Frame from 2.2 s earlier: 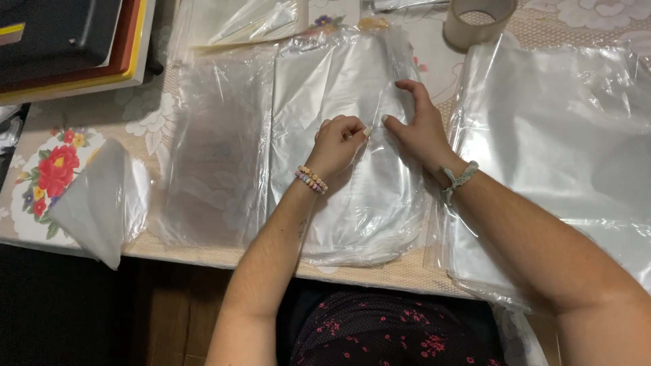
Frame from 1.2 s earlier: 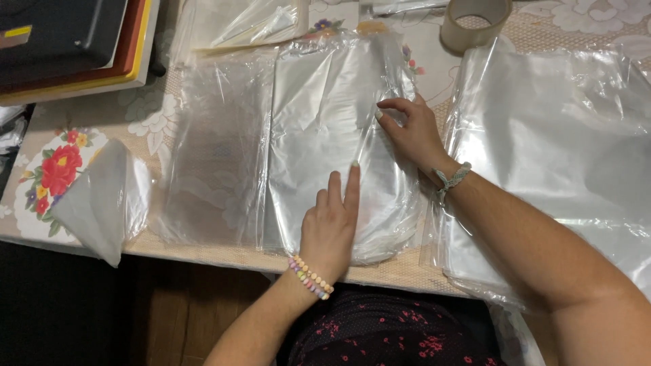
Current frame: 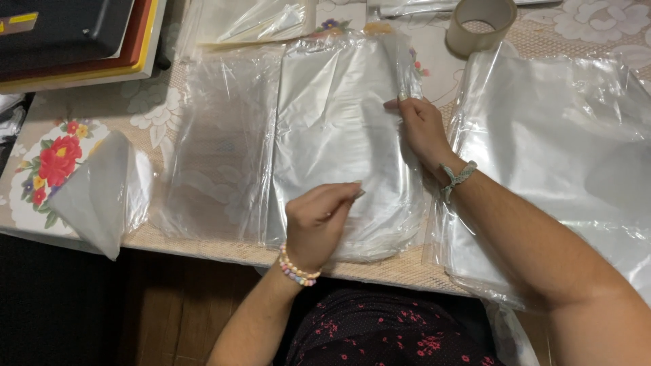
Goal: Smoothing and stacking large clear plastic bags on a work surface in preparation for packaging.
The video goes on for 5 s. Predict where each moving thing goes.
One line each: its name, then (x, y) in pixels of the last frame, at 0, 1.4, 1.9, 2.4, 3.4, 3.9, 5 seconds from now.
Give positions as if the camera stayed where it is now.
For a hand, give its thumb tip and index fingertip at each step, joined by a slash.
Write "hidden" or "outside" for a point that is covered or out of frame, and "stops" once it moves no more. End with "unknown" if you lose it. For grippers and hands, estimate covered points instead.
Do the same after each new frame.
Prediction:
clear plastic bag: (334, 147) (220, 148) (223, 146) (223, 146) hidden hidden hidden
clear plastic bag: hidden (345, 146) (347, 146) (335, 148) (223, 140) stops
left hand: (356, 195)/(362, 193) (224, 170)/(211, 157) (406, 121)/(376, 118) (365, 119)/(363, 99) (184, 116)/(184, 113) (198, 123)/(183, 110) (364, 123)/(358, 79)
right hand: (398, 99)/(384, 105) (400, 117)/(399, 87) (402, 110)/(417, 67) (413, 120)/(412, 76) (397, 122)/(390, 100) (409, 114)/(403, 83) (415, 109)/(431, 69)

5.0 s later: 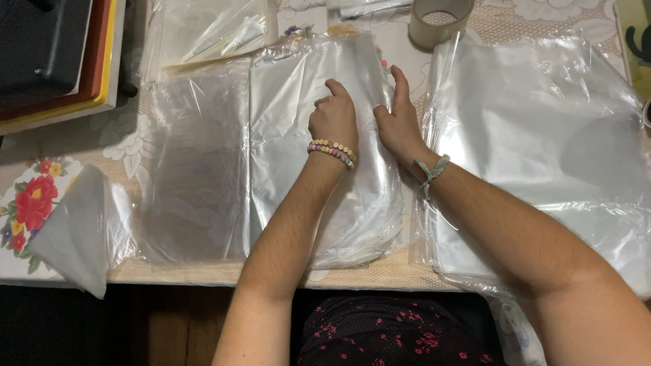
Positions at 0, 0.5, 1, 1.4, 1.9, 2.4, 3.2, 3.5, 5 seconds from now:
clear plastic bag: (320, 153) (297, 154) (195, 164) (190, 169) (190, 169) (190, 169) (190, 169) (190, 169) hidden
clear plastic bag: hidden hidden (318, 152) (318, 152) (318, 152) (318, 152) (317, 152) (317, 151) (198, 169)
left hand: (337, 126)/(325, 84) (316, 120)/(307, 116) (157, 138)/(158, 139) (165, 138)/(155, 129) (371, 113)/(339, 92) (380, 130)/(349, 95) (361, 119)/(343, 102) (355, 129)/(348, 133) (155, 170)/(157, 182)
right hand: (380, 109)/(392, 67) (379, 113)/(384, 63) (374, 119)/(383, 69) (370, 120)/(384, 71) (371, 106)/(392, 70) (353, 106)/(391, 71) (372, 114)/(387, 73) stops

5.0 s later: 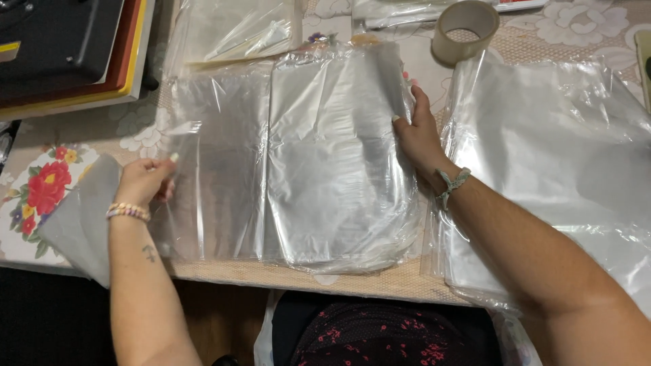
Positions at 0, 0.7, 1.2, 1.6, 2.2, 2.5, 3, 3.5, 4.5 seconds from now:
clear plastic bag: (339, 158) (339, 158) (339, 158) (342, 156) (341, 156) (339, 158) (306, 153) (208, 164) (211, 164)
left hand: (174, 162)/(175, 174) (183, 192)/(159, 183) (381, 108)/(344, 84) (391, 113)/(376, 92) (394, 129)/(391, 125) (387, 130)/(377, 112) (298, 106)/(301, 99) (145, 151)/(142, 154) (412, 132)/(376, 96)
right hand: (398, 119)/(415, 85) (395, 122)/(414, 86) (395, 113)/(414, 86) (405, 102)/(414, 84) (386, 103)/(413, 85) (387, 100)/(415, 85) (390, 121)/(412, 87) (390, 125)/(411, 87) (403, 104)/(410, 86)

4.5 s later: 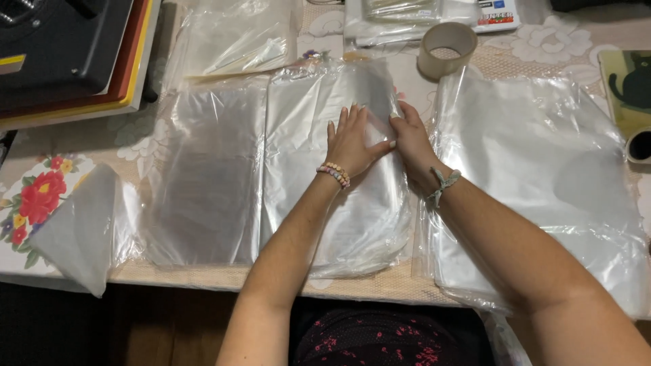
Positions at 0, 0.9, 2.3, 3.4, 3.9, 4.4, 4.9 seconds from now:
clear plastic bag: (336, 168) (331, 165) (205, 173) (203, 173) (203, 157) (284, 168) (206, 172)
left hand: (399, 143)/(365, 110) (372, 130)/(373, 125) (162, 149)/(160, 147) (159, 167)/(166, 172) (196, 135)/(209, 139) (324, 155)/(328, 145) (181, 151)/(182, 146)
right hand: (389, 117)/(396, 101) (382, 127)/(394, 103) (374, 141)/(399, 101) (382, 134)/(400, 100) (383, 142)/(367, 110) (372, 111)/(363, 130) (364, 131)/(364, 131)

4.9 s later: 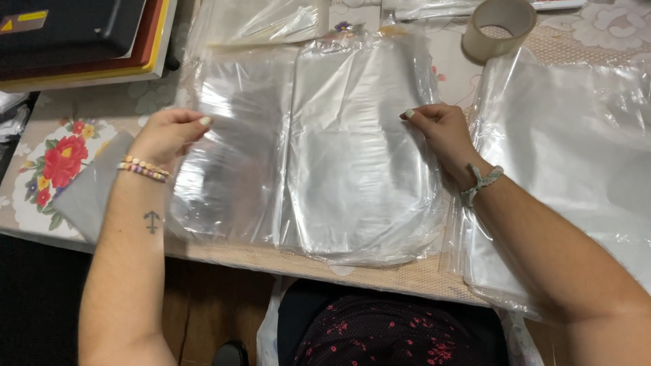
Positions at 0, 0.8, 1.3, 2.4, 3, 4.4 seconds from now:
clear plastic bag: (361, 147) (359, 146) (356, 151) (225, 154) (231, 148) (231, 148)
left hand: (207, 124)/(207, 119) (186, 148)/(170, 137) (441, 153)/(398, 117) (170, 157)/(173, 148) (434, 122)/(402, 87) (380, 106)/(402, 88)
right hand: (400, 115)/(399, 115) (410, 110)/(404, 114) (434, 106)/(401, 112) (429, 122)/(412, 98) (434, 108)/(456, 82) (406, 125)/(446, 77)

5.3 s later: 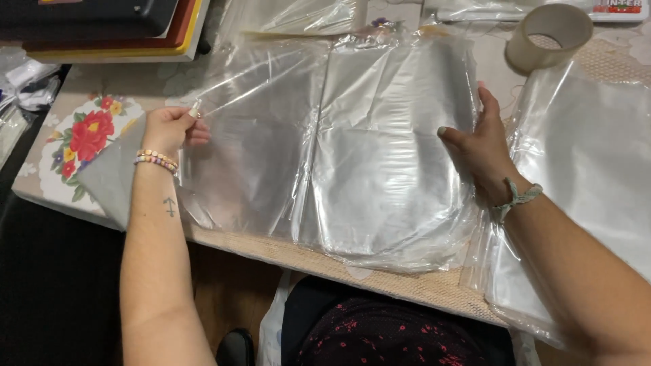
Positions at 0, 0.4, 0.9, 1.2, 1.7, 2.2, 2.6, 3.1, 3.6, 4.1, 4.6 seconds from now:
left hand: (193, 112)/(199, 115) (194, 133)/(193, 133) (191, 166)/(191, 171) (185, 165)/(188, 168) (184, 171)/(187, 170) (174, 173)/(163, 161) (375, 223)/(373, 180) (384, 208)/(383, 180) (414, 261)/(416, 219) (393, 237)/(426, 223) (410, 230)/(410, 228)
right hand: (440, 132)/(485, 85) (441, 131)/(484, 89) (446, 131)/(483, 90) (449, 129)/(485, 90) (450, 129)/(483, 90) (450, 130)/(484, 92) (455, 124)/(482, 88) (455, 123)/(479, 90) (449, 129)/(480, 91) stops

